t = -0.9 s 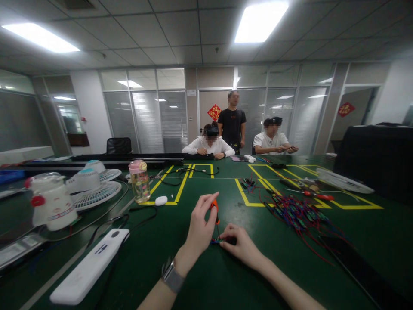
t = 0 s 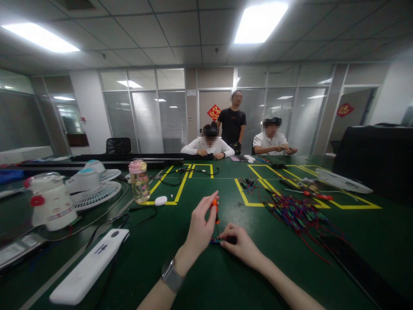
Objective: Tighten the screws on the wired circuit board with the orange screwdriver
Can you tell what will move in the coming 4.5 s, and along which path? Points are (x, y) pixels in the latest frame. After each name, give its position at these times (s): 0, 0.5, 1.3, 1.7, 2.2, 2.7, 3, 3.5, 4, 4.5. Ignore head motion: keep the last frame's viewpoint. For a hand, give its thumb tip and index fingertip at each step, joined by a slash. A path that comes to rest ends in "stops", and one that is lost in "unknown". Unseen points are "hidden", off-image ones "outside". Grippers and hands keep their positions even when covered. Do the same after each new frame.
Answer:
left hand: (215, 206)/(220, 193) (217, 207)/(221, 198) (219, 210)/(222, 202) (216, 206)/(220, 197) (215, 206)/(220, 195) (218, 207)/(222, 199) (216, 206)/(220, 194) stops

